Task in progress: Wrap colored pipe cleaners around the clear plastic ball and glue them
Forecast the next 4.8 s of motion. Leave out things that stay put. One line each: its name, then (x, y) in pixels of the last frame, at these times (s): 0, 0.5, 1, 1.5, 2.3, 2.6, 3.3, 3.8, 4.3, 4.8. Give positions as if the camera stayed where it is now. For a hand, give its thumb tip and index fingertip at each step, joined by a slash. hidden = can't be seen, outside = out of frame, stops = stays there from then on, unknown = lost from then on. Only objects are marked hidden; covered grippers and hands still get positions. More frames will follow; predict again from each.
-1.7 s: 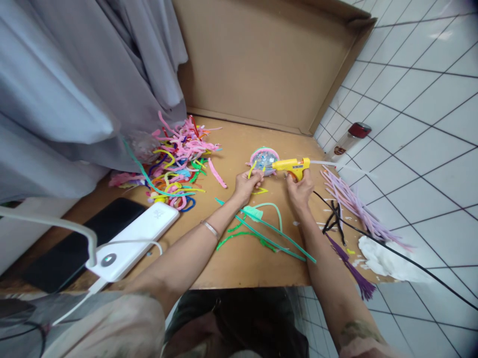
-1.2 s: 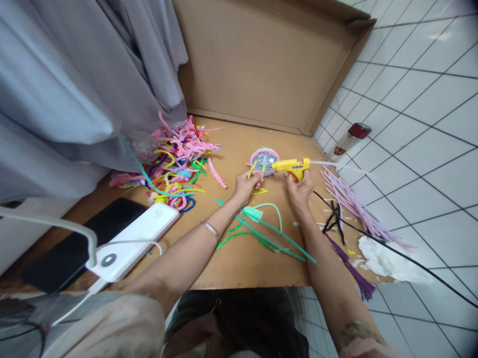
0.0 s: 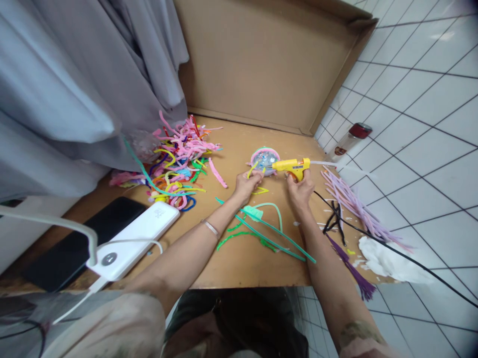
yellow hot glue gun: (293, 166) (295, 166) (294, 166) (292, 166) (291, 166) (294, 166) (315, 172) (316, 175) (316, 181) (316, 181)
right hand: (290, 175)/(294, 172) (292, 175)/(297, 172) (291, 175)/(296, 172) (290, 175)/(294, 172) (289, 175)/(294, 172) (290, 175)/(294, 172) (309, 179)/(321, 177) (315, 182)/(322, 178) (298, 172)/(293, 170) (268, 172)/(266, 173)

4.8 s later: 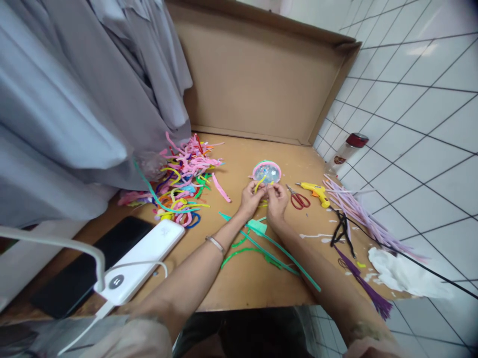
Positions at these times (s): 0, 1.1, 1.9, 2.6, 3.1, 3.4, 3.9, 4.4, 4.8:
short yellow pipe cleaner: (261, 183) (267, 188) stops

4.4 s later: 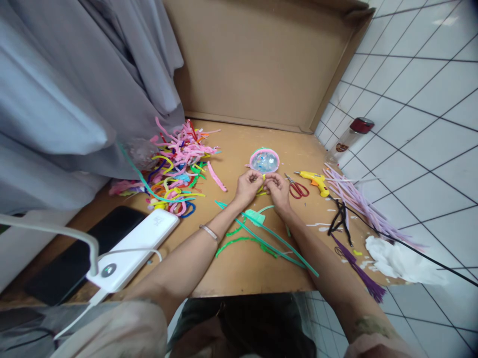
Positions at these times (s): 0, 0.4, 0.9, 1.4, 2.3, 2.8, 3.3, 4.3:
left hand: (265, 179)/(261, 180) (266, 181)/(263, 182) (267, 183)/(264, 185) (260, 169)/(258, 177) (270, 176)/(265, 176) (268, 178)/(265, 181) stops
right hand: (265, 180)/(264, 178) (269, 175)/(267, 180) (268, 181)/(268, 182) (280, 173)/(280, 173) (272, 175)/(272, 177) (269, 177)/(265, 180) (270, 176)/(264, 177) (266, 178)/(268, 180)

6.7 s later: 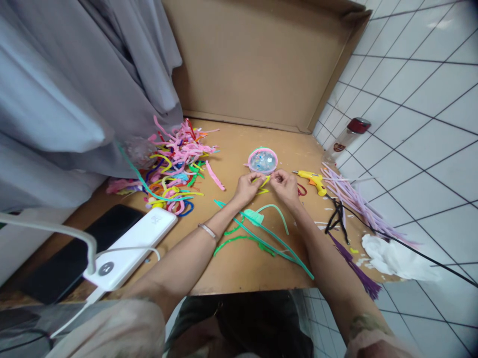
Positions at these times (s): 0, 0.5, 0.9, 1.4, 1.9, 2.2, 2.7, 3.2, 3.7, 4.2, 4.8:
left hand: (266, 178)/(265, 182) (262, 169)/(258, 178) (256, 165)/(248, 181) (258, 167)/(254, 179) (257, 168)/(252, 180) (258, 173)/(257, 168) (262, 179)/(262, 178) (260, 176)/(262, 175) (257, 174)/(259, 176) (258, 172)/(254, 168) (259, 173)/(256, 170)
right hand: (271, 178)/(271, 182) (278, 173)/(279, 177) (277, 175)/(276, 177) (279, 175)/(278, 177) (273, 176)/(274, 181) (271, 180)/(273, 183) (268, 182)/(270, 185) (270, 182)/(270, 184) (272, 179)/(275, 182) (280, 173)/(279, 175) (281, 173)/(280, 175)

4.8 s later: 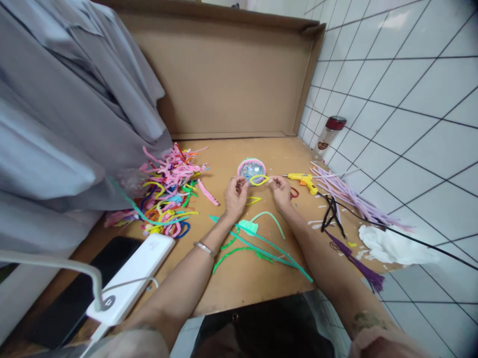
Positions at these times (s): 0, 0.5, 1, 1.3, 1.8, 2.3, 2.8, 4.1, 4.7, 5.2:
short yellow pipe cleaner: (259, 180) (264, 177) (262, 176) (262, 169) (258, 173) (258, 174) (259, 174) (258, 178) stops
left hand: (248, 183)/(245, 180) (239, 181)/(239, 180) (256, 184)/(237, 168) (258, 184)/(237, 161) (260, 184)/(241, 162) (260, 183)/(244, 163) (260, 181)/(242, 162) (250, 182)/(242, 166) (253, 184)/(245, 163) (253, 185)/(248, 165)
right hand: (269, 180)/(269, 182) (274, 179)/(272, 180) (273, 177)/(271, 179) (273, 168)/(271, 170) (268, 172)/(265, 173) (266, 174)/(265, 175) (266, 175)/(265, 176) (265, 177)/(264, 178) stops

